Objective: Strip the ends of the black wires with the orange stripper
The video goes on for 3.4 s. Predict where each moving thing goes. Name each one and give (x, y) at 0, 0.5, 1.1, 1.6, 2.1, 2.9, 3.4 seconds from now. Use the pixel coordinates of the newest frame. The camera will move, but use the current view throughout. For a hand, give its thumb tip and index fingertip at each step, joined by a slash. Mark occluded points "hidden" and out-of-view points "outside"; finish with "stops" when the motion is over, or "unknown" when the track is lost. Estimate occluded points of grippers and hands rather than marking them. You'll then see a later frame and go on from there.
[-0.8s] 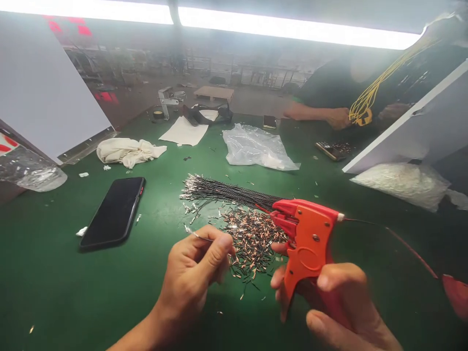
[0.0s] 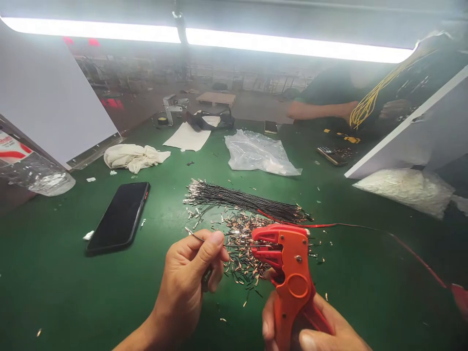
orange wire stripper: (294, 278) (297, 283) (287, 279) (276, 279) (279, 276) stops
black wire with metal terminal: (205, 244) (204, 244) (216, 287) (223, 301) (224, 308) (232, 311) (232, 307)
left hand: (238, 233)/(236, 262) (238, 235)/(234, 267) (247, 269)/(249, 304) (253, 279)/(254, 318) (252, 283)/(248, 328) (254, 286)/(250, 337) (254, 283)/(252, 333)
right hand: (321, 350)/(283, 298) outside/(288, 316) (307, 344)/(277, 302) (294, 340)/(273, 313) (293, 324)/(280, 316) (290, 309)/(287, 325) (302, 320)/(290, 330)

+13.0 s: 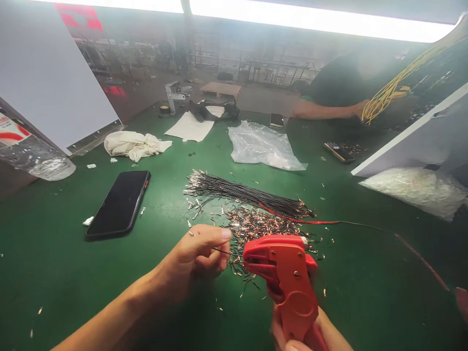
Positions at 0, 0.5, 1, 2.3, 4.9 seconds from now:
black wire with metal terminal: (214, 249) (209, 243) (215, 247) (201, 247) hidden
left hand: (244, 236)/(233, 269) (248, 233)/(228, 259) (256, 243)/(233, 268) (241, 248)/(212, 267) (227, 247)/(225, 265)

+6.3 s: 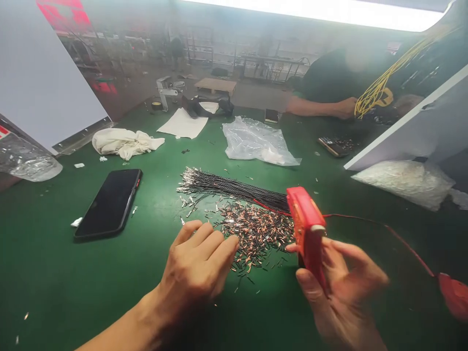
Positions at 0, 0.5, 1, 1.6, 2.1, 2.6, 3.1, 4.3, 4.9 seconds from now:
orange wire stripper: (309, 237) (305, 228) (284, 238) (298, 228) (283, 239) (296, 247) (284, 251) (271, 264) (275, 265)
left hand: (246, 243)/(251, 246) (260, 271)/(267, 268) (272, 288)/(274, 295) (263, 278)/(269, 284) (262, 273)/(266, 283) (233, 236)/(244, 231) (233, 237)/(242, 238) (261, 282)/(259, 291) (262, 287)/(259, 300)
right hand: (314, 271)/(346, 244) (303, 265)/(286, 254) (295, 273)/(282, 268) (299, 258)/(289, 249) (294, 270)/(282, 270) (316, 293)/(316, 302) (306, 281)/(288, 246) (280, 312)/(265, 293) (279, 301)/(275, 303)

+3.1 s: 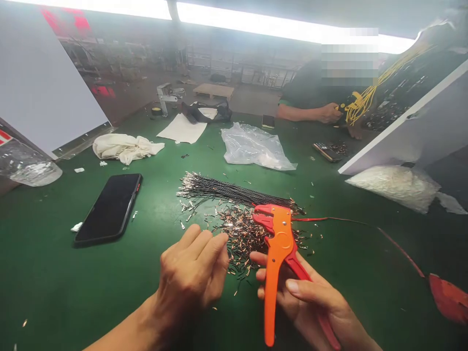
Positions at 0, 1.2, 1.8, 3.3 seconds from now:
orange wire stripper: (282, 253) (269, 267) (273, 268) (297, 257)
left hand: (233, 241)/(242, 241) (260, 283)/(258, 293) (261, 289)/(258, 302) (249, 265)/(262, 274)
right hand: (302, 283)/(285, 248) (278, 313)/(264, 295) (278, 302)/(273, 305) (321, 299)/(280, 259)

